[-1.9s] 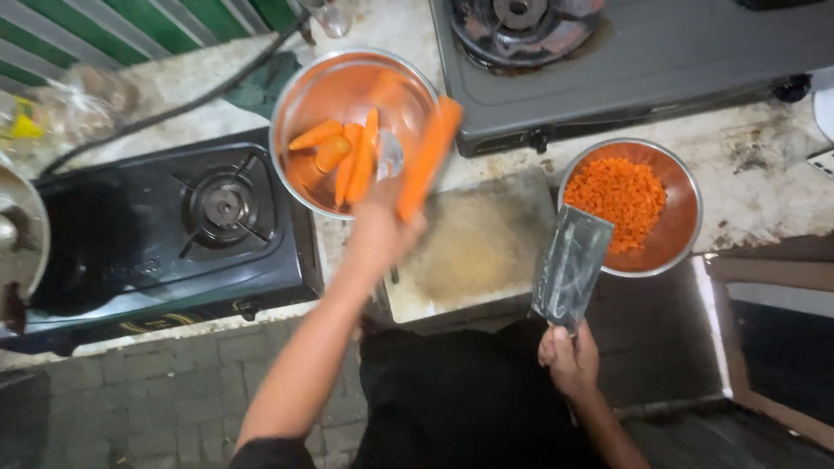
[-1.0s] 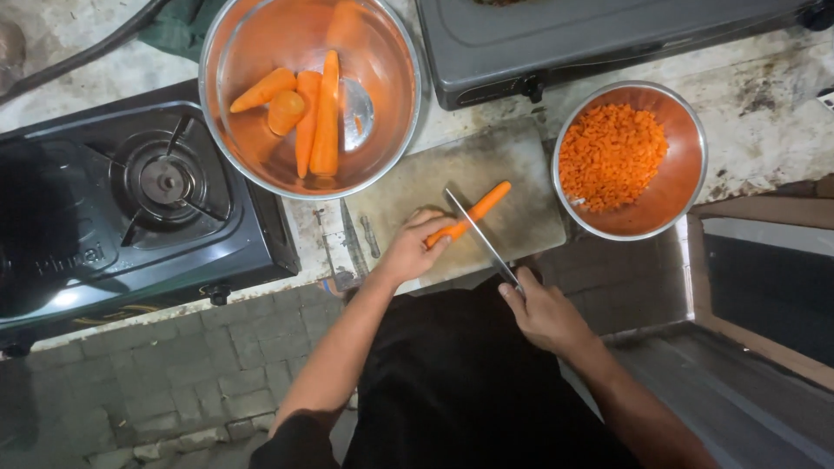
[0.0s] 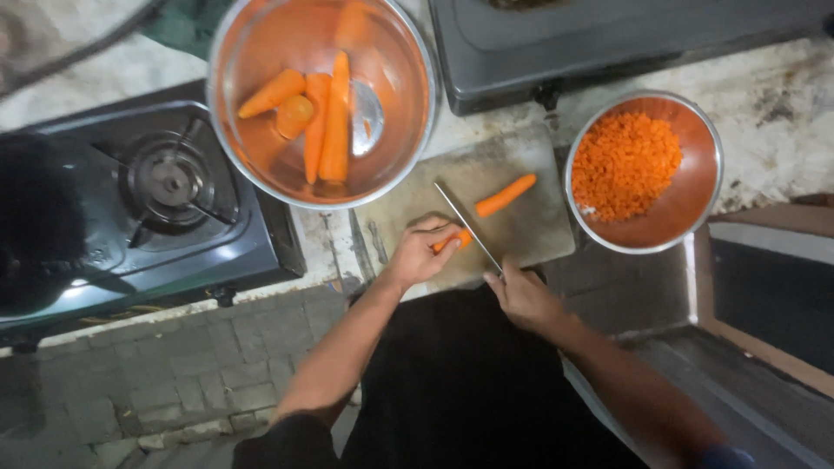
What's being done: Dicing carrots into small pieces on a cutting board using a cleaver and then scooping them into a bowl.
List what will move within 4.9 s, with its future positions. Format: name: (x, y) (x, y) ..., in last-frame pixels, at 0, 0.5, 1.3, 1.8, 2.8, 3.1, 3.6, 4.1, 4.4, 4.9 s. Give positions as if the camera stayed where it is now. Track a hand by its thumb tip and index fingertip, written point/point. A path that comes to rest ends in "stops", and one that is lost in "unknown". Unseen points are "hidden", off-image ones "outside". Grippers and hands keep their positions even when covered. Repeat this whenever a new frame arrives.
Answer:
steel cleaver: (469, 228) (566, 217) (558, 225) (552, 240) (489, 247) (484, 247) (466, 227) (491, 206) (578, 220) (591, 245)
slender peeled carrot: (487, 208) (499, 199) (291, 85) (279, 125) stops
long peeled carrot: (336, 120) (336, 120) (336, 120) (349, 88) (488, 231) (487, 232) (481, 217) (519, 160) (519, 160) (533, 150)
left hand: (459, 239)/(463, 231) (484, 227)/(473, 201) (304, 105)/(276, 88) (356, 126)/(351, 96) (471, 256)/(470, 240) (471, 252)/(470, 239) (465, 240)/(460, 227) (458, 255)/(450, 239) (323, 126)/(291, 99) (515, 167)/(518, 147)
right hand: (487, 275)/(502, 281) (557, 281)/(557, 278) (545, 292)/(546, 291) (542, 302)/(545, 309) (508, 302)/(520, 303) (508, 301)/(521, 299) (495, 274)/(512, 272) (501, 258)/(517, 251) (560, 279)/(562, 283) (565, 302)/(563, 309)

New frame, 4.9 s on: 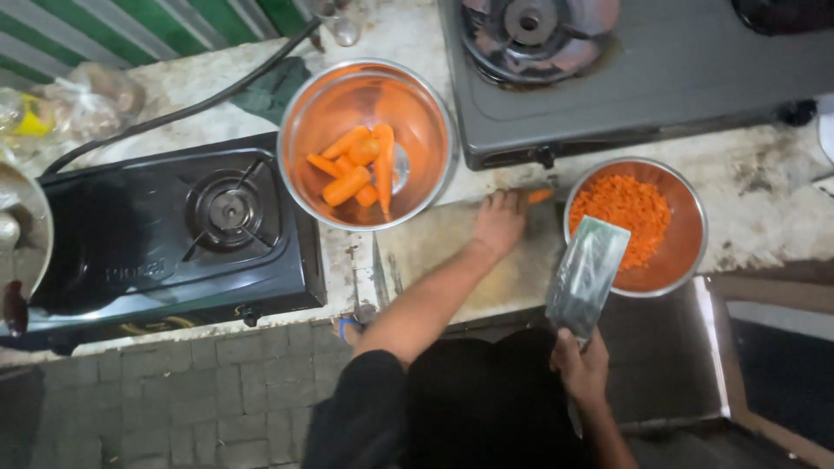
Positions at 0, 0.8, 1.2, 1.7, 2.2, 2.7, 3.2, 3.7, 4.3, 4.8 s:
steel cleaver: (586, 278) (564, 277) (568, 285) (537, 272) (493, 282) (472, 266) (472, 258) (538, 268) (501, 265) (508, 264)
long peeled carrot: (534, 197) (358, 157) stops
thick peeled carrot: (383, 167) (376, 143) (386, 132) (469, 249) (484, 263) (484, 256) (483, 256) (486, 252) (483, 274) (487, 274)
left hand: (519, 213)/(522, 195) (381, 172)/(384, 176) (394, 161)/(376, 131) (455, 268)/(453, 246) (471, 279)/(468, 264) (469, 275)/(464, 261) (464, 280)/(461, 263) (352, 171)/(341, 142) (475, 286)/(476, 270) (486, 286)/(487, 273)
right hand: (565, 329)/(564, 339) (550, 329)/(552, 334) (551, 335)/(554, 346) (544, 323)/(543, 330) (511, 330)/(526, 335) (493, 310)/(510, 315) (487, 299)/(504, 305) (549, 319)/(554, 327) (516, 310)/(525, 316) (530, 309)/(542, 318)

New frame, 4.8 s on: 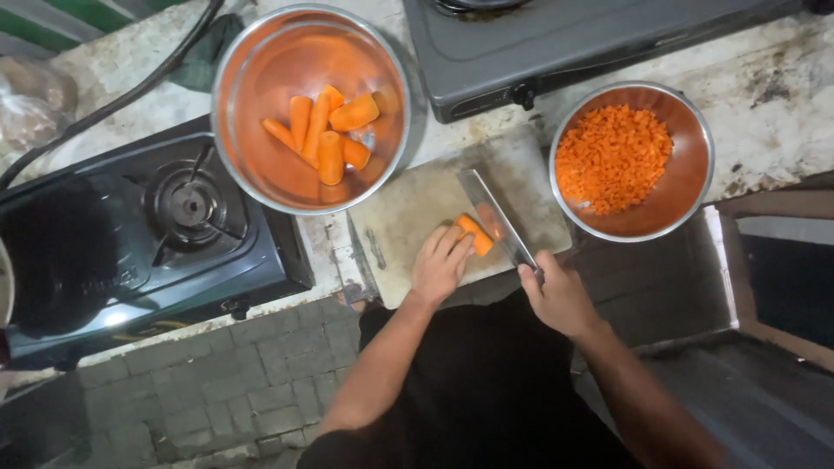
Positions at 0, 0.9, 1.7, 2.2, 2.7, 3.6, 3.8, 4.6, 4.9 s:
steel cleaver: (496, 221) (484, 221) (473, 220) (462, 214) (459, 207) (485, 234) (481, 234) (459, 213) (464, 210)
thick peeled carrot: (474, 234) (478, 230) (473, 229) (475, 228) (476, 221) (476, 225) (474, 225) (476, 214) (477, 218)
right hand: (523, 268)/(537, 276) (525, 269)/(535, 259) (515, 264)/(528, 265) (507, 249)/(517, 247) (500, 242)/(504, 227) (526, 273)/(544, 277) (524, 272)/(536, 275) (504, 247)/(507, 240) (506, 241)/(509, 236)

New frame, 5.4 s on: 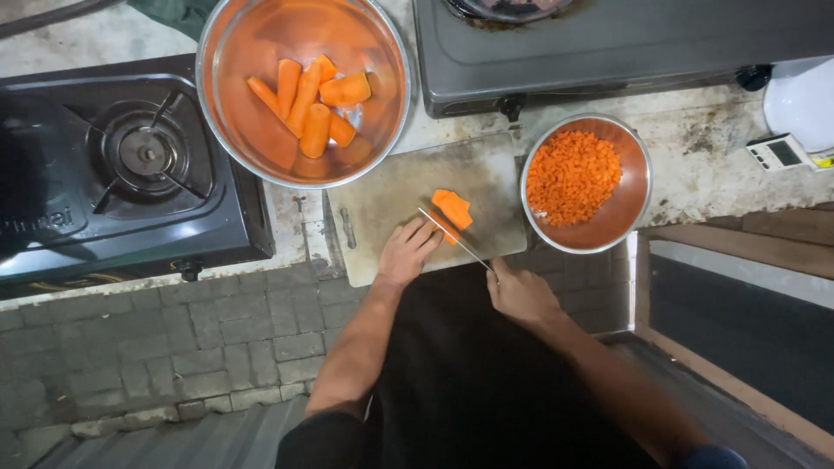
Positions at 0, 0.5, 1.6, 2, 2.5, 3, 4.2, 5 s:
steel cleaver: (453, 237) (451, 239) (434, 211) (454, 212) (454, 232) (458, 227) (448, 213) (469, 222)
left hand: (434, 243)/(443, 234) (435, 243)/(440, 232) (430, 241)/(443, 229) (433, 240)/(442, 226) (438, 236)/(441, 226) (445, 230)/(446, 222) stops
right hand: (490, 275)/(497, 272) (485, 277)/(495, 278) (466, 247)/(469, 242) (485, 252)/(487, 251) (489, 271)/(493, 271) (492, 262)/(500, 270) (476, 252)/(482, 256) (493, 259)/(498, 259)

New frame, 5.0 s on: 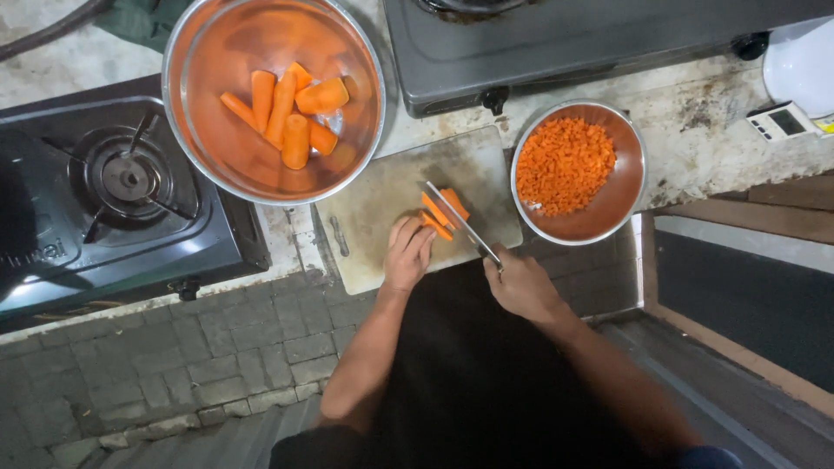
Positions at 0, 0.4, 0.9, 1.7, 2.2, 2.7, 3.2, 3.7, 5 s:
steel cleaver: (460, 223) (451, 236) (442, 234) (447, 208) (446, 211) (436, 205) (453, 218) (443, 215) (453, 228)
left hand: (434, 234)/(433, 229) (435, 234)/(435, 229) (432, 233)/(434, 228) (431, 221)/(432, 215) (435, 217)/(437, 211) (431, 215)/(434, 211) (439, 230)/(441, 221) (435, 223)/(440, 218) (437, 234)/(437, 229)
right hand: (488, 260)/(493, 258) (485, 271)/(489, 269) (482, 269)/(484, 264) (474, 246)/(487, 257) (475, 250)/(488, 259) (469, 247)/(477, 256) (479, 252)/(495, 264) (467, 254)/(482, 265) (484, 264)/(490, 269)

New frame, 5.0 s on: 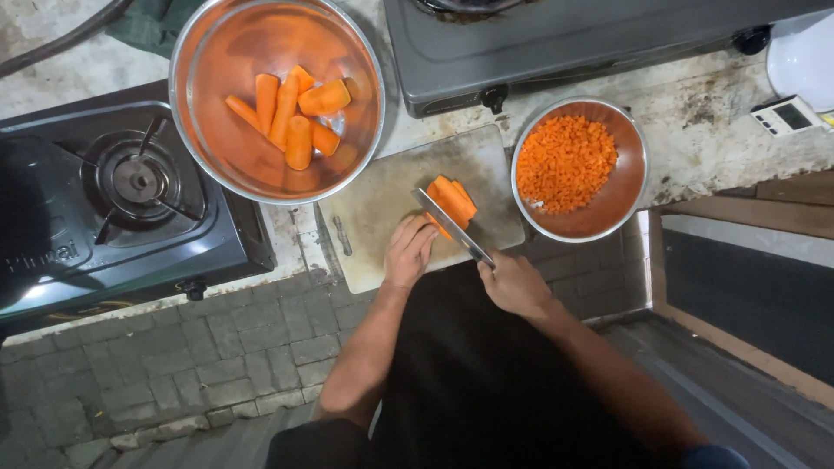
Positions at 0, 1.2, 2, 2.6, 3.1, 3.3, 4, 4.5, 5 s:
steel cleaver: (453, 227) (444, 221) (496, 216) (488, 234) (456, 242) (452, 242) stops
thick peeled carrot: (448, 207) (445, 202) (448, 208) (436, 227) (407, 239) (410, 235) (420, 232) (421, 230) (428, 237)
left hand: (437, 232)/(437, 227) (432, 227)/(436, 223) (435, 227)/(432, 192) (436, 245)/(425, 229) (426, 253)/(388, 239) (423, 244)/(393, 230) (437, 257)/(413, 228) (433, 247)/(413, 231) (422, 249)/(424, 239)
right hand: (484, 261)/(491, 267) (469, 257)/(484, 264) (503, 260)/(514, 269) (504, 274)/(512, 277) (482, 278)/(488, 284) (476, 281)/(482, 285) (479, 274)/(487, 279) (476, 280)/(486, 280) (479, 278)/(491, 271)

